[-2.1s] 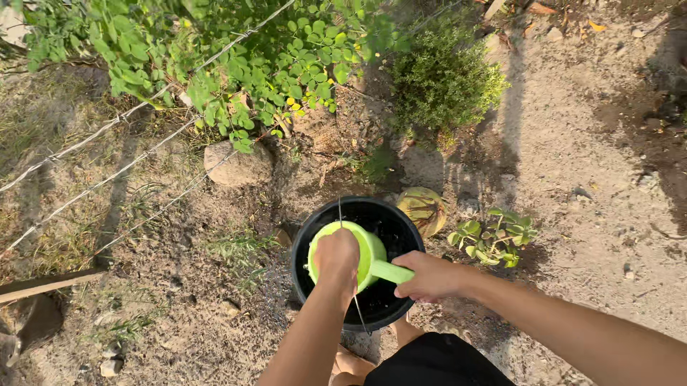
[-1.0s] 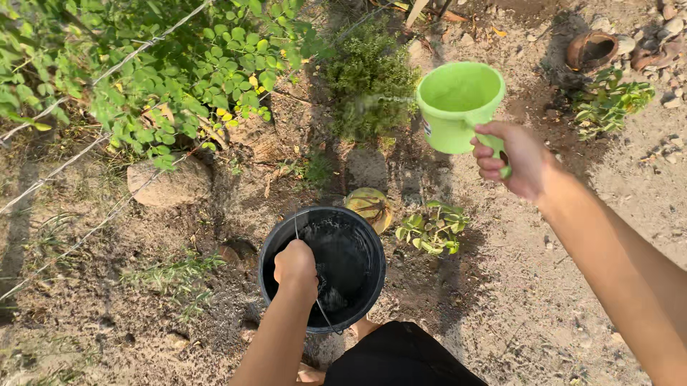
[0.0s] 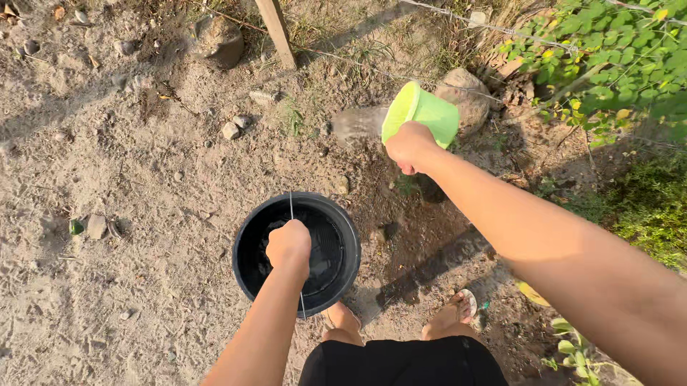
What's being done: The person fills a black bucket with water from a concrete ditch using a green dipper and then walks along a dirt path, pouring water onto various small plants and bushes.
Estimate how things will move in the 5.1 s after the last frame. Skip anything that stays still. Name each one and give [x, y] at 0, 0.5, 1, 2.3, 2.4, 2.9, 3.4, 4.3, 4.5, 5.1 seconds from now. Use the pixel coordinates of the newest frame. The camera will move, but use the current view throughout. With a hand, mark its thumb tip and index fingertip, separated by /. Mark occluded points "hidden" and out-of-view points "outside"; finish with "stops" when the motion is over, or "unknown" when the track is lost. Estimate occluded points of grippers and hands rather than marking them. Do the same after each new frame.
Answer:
black bucket: [296, 254] [223, 250] [226, 232] [170, 145] [168, 143] [129, 126] [32, 101] [36, 91] [23, 103] outside
green plastic dipper: [420, 119] [331, 124] [256, 213] [320, 132] [320, 127] [230, 150] outside outside outside [192, 112]
left hand: [292, 230]/[296, 237] [192, 224]/[205, 227] [204, 207]/[213, 215] [160, 105]/[174, 113] [153, 101]/[161, 104] [97, 90]/[95, 90] [29, 48]/[53, 66] [2, 47]/[2, 48] outside/[13, 66] outside
right hand: [399, 151]/[399, 155] [361, 166]/[364, 164] [286, 244]/[285, 239] [327, 154]/[329, 161] [330, 150]/[332, 158] [249, 148]/[247, 160] outside outside outside [192, 114]/[191, 125]

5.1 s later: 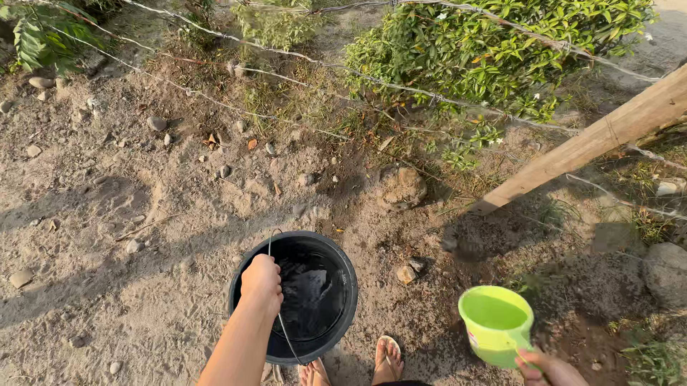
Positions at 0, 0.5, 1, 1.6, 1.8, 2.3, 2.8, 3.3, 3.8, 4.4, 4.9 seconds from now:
black bucket: [293, 297] [217, 297] [132, 299] [353, 314] [379, 334] [359, 325] [412, 344] outside outside outside outside
green plastic dipper: [497, 326] [260, 79] [142, 202] [354, 307] [378, 337] outside outside outside hidden hidden outside
left hand: [270, 260]/[276, 266] [191, 253]/[200, 258] [76, 239]/[88, 239] [335, 259]/[339, 267] [379, 274]/[378, 286] [382, 284]/[387, 298] [446, 305]/[445, 312] [619, 385]/outside outside outside outside
right hand: [500, 331]/[495, 341] [274, 95]/[278, 89] [240, 212]/[238, 223] [374, 349]/[372, 335] [398, 356]/[401, 358] outside outside outside outside unknown

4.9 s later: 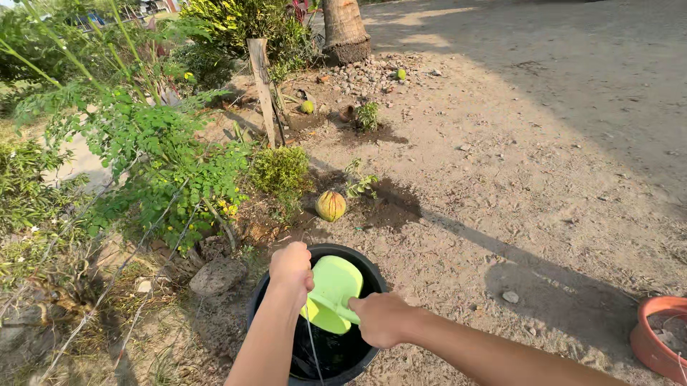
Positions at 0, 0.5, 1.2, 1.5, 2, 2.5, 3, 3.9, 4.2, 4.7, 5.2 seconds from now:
black bucket: [320, 315] [390, 365] [427, 230] [413, 201] [361, 149] [384, 119] [460, 111] [406, 74] [432, 72] [480, 43] [484, 25]
green plastic dipper: [332, 295] outside [501, 225] [542, 285] [392, 32] [446, 103] [439, 69] [428, 18] [444, 37] [487, 61] [483, 55]
left hand: [303, 248]/[306, 256] [391, 290]/[390, 299] [415, 189]/[414, 198] [402, 165]/[399, 173] [371, 126]/[369, 130] [388, 91]/[385, 96] [448, 93]/[443, 97] [407, 58]/[409, 61] [424, 56]/[426, 63] [484, 32]/[483, 38] [491, 14]/[489, 20]
right hand: [368, 332]/[360, 319] outside [533, 275]/[523, 269] [522, 276]/[522, 278] [395, 15]/[397, 13] [464, 96]/[465, 98] unknown

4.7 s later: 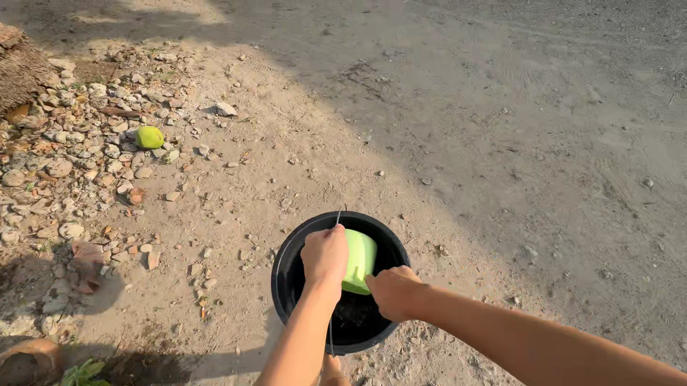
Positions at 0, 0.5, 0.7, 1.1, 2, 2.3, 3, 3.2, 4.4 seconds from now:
black bucket: [341, 283] [312, 156] [289, 138] [217, 113] [89, 146] [90, 124] [196, 43] [205, 17] outside
green plastic dipper: [357, 262] [327, 195] [293, 168] [256, 61] outside [68, 37] [205, 49] [225, 40] outside
left hand: [335, 228]/[341, 249] [317, 113]/[317, 131] [292, 95]/[297, 110] [187, 90]/[196, 99] [62, 119]/[81, 125] [54, 95]/[78, 103] [181, 21]/[187, 32] outside/[198, 7] outside
right hand: [388, 303]/[379, 288] [330, 221]/[337, 216] [309, 172]/[314, 176] [298, 73]/[302, 78] outside [106, 21]/[112, 28] [221, 56]/[223, 55] [251, 54]/[244, 54] outside

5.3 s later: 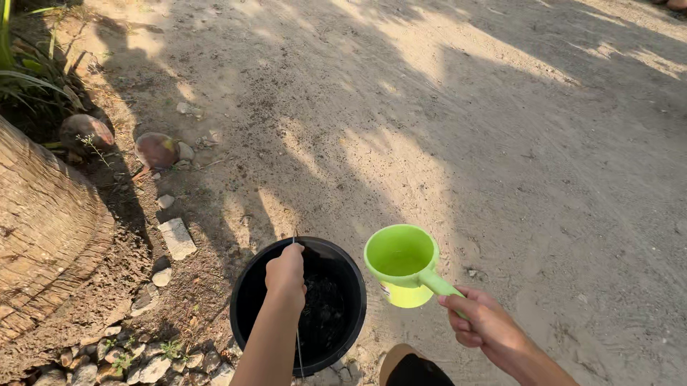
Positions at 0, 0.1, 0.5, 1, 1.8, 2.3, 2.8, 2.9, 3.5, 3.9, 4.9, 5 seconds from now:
black bucket: [298, 307] [287, 263] [256, 167] [209, 118] [146, 49] outside outside [111, 4] [116, 44] [125, 53] [121, 11] [124, 8]
green plastic dipper: [405, 267] [389, 223] [342, 124] [284, 95] outside [139, 33] [131, 15] [117, 2] [155, 25] [30, 21] outside outside
left hand: [297, 247]/[290, 266] [282, 211]/[278, 225] [233, 136]/[237, 141] [188, 105]/[193, 107] [101, 39]/[114, 38] outside outside outside [82, 37]/[98, 41] [87, 48]/[100, 51] outside outside
right hand: [445, 298]/[441, 300] [427, 244]/[428, 249] [367, 128]/[368, 133] [280, 89]/[284, 92] outside [169, 33]/[160, 37] [144, 3]/[150, 9] outside [141, 22]/[145, 27] [8, 14]/[5, 12] outside/[123, 0] outside

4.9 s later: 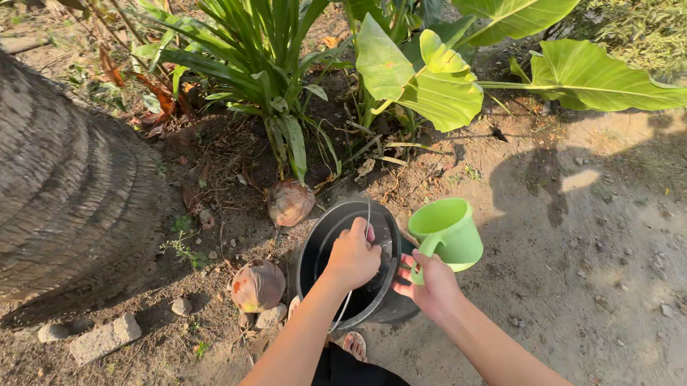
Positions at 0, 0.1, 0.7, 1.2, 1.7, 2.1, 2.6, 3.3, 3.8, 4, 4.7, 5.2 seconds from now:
black bucket: [357, 265] [371, 265] [263, 144] [304, 165] [266, 113] [305, 140] [539, 296] outside outside outside outside outside
green plastic dipper: [444, 236] [457, 237] [328, 87] [370, 121] [312, 32] [364, 79] [632, 283] outside outside outside outside outside
left hand: [379, 248]/[369, 238] [400, 266]/[383, 248] [267, 131]/[257, 136] [312, 163]/[310, 163] [243, 88]/[250, 95] [320, 148]/[315, 148] [564, 298]/[570, 309] outside outside outside outside outside
right hand: [415, 251]/[412, 251] [423, 251]/[420, 250] [275, 97]/[269, 94] [339, 133]/[331, 137] [255, 56]/[246, 54] [337, 108]/[334, 110] [603, 302]/[595, 303] outside outside outside outside outside

